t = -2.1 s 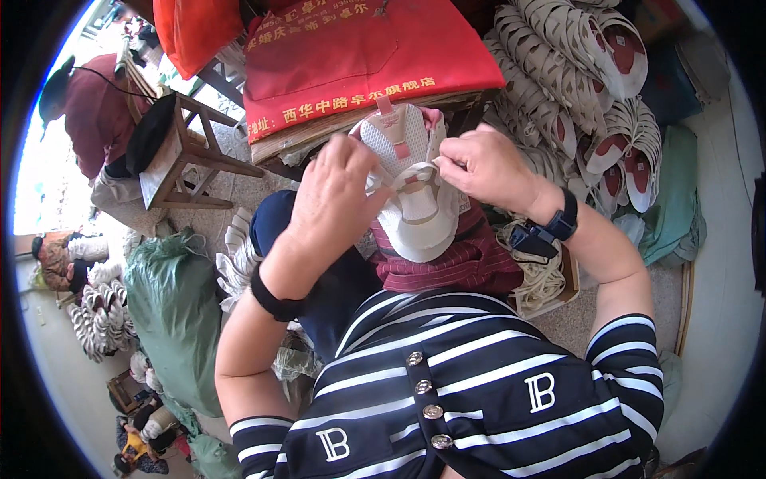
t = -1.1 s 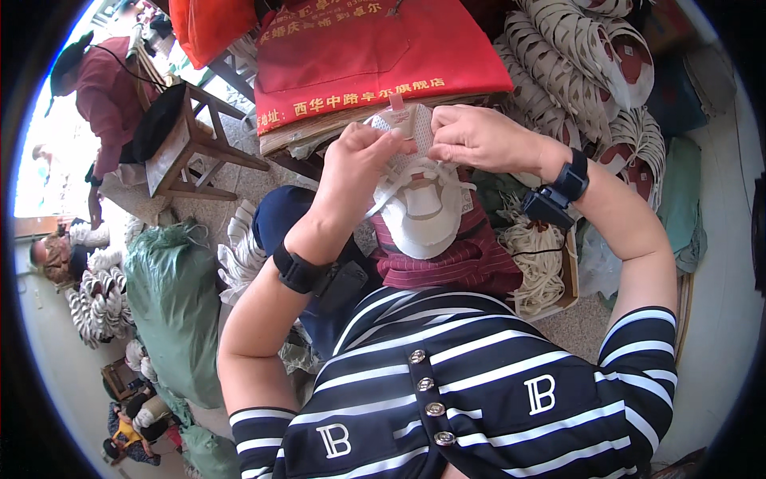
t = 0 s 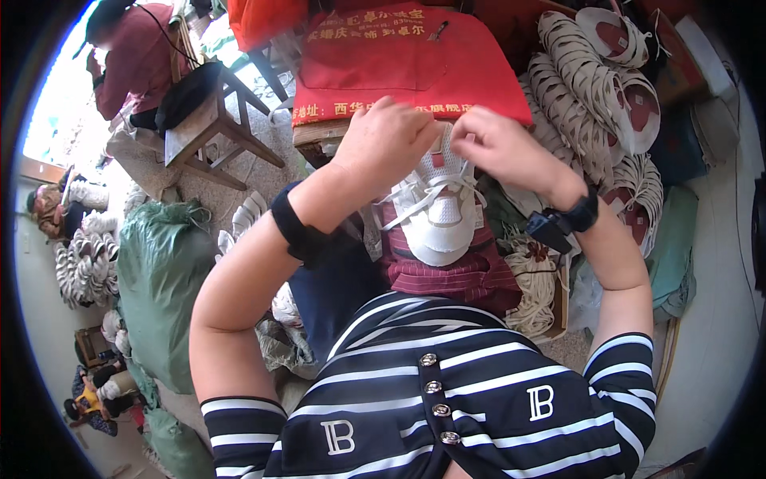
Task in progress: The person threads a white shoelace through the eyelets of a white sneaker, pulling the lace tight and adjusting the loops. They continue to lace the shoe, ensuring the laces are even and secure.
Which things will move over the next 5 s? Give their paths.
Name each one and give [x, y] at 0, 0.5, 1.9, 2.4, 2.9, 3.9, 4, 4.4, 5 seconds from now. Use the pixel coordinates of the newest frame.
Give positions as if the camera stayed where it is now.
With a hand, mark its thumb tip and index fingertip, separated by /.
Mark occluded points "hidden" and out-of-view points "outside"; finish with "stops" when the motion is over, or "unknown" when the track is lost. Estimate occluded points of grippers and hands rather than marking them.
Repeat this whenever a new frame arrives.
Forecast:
white shoelace: [436, 182] [434, 187] [448, 168] [451, 173] [439, 176] [439, 175] [441, 173] [440, 175] [436, 177]
left hand: [435, 137]/[418, 138] [423, 160]/[420, 169] [436, 179]/[434, 167] [428, 178]/[429, 169] [232, 144]/[224, 137] [389, 193]/[395, 185] [399, 191]/[405, 182] [399, 178]/[390, 161] [404, 168]/[399, 161]
right hand: [458, 145]/[462, 137] [457, 182]/[460, 176] [502, 68]/[492, 65] [507, 90]/[498, 90] [563, 98]/[563, 89] [500, 139]/[496, 134] [542, 122]/[539, 115] [504, 164]/[509, 150] [466, 205]/[473, 197]

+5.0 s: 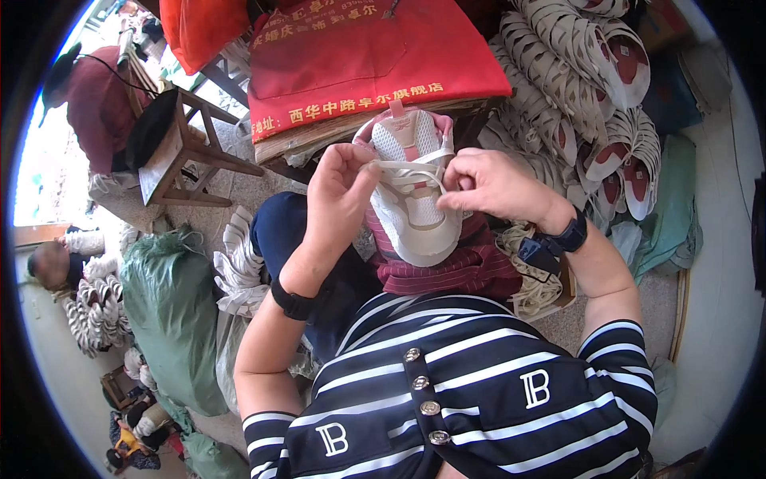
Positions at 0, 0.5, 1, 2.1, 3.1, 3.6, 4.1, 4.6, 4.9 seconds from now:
left hand: [375, 167]/[369, 160] [364, 170]/[363, 163] [271, 177]/[271, 166] [193, 198]/[202, 190] [162, 230]/[169, 214] [353, 171]/[361, 173] [372, 183]/[371, 192] [383, 177]/[382, 169] [384, 168]/[379, 161]
right hand: [451, 195]/[458, 185] [452, 151]/[458, 152] [447, 154]/[449, 141] [452, 161]/[451, 155] [618, 113]/[613, 104] [454, 154]/[450, 159] [449, 162]/[458, 165] [457, 160]/[449, 147] [466, 155]/[451, 139]

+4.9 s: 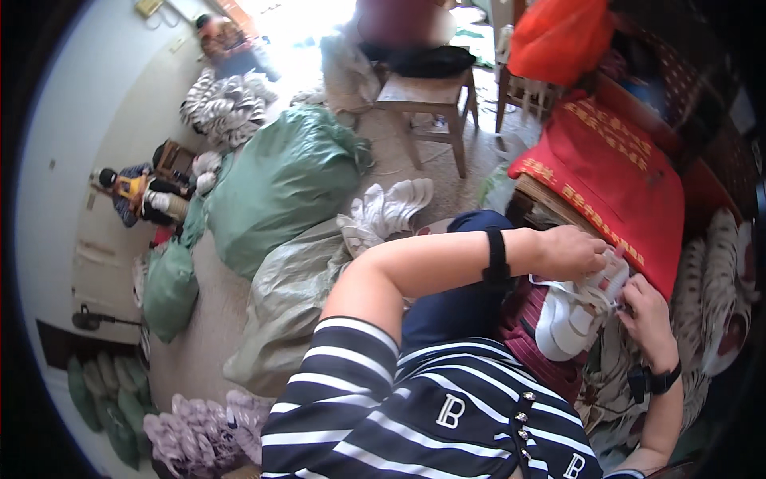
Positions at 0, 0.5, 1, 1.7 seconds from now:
white sneaker with pink trim: [579, 309] [582, 306] [594, 301] [585, 304]
left hand: [582, 276]/[582, 268] [598, 284]/[593, 281] [596, 235]/[597, 254] [593, 280]/[593, 286]
right hand: [622, 314]/[626, 298] [621, 298]/[623, 306] [620, 287]/[620, 290] [611, 293]/[611, 289]

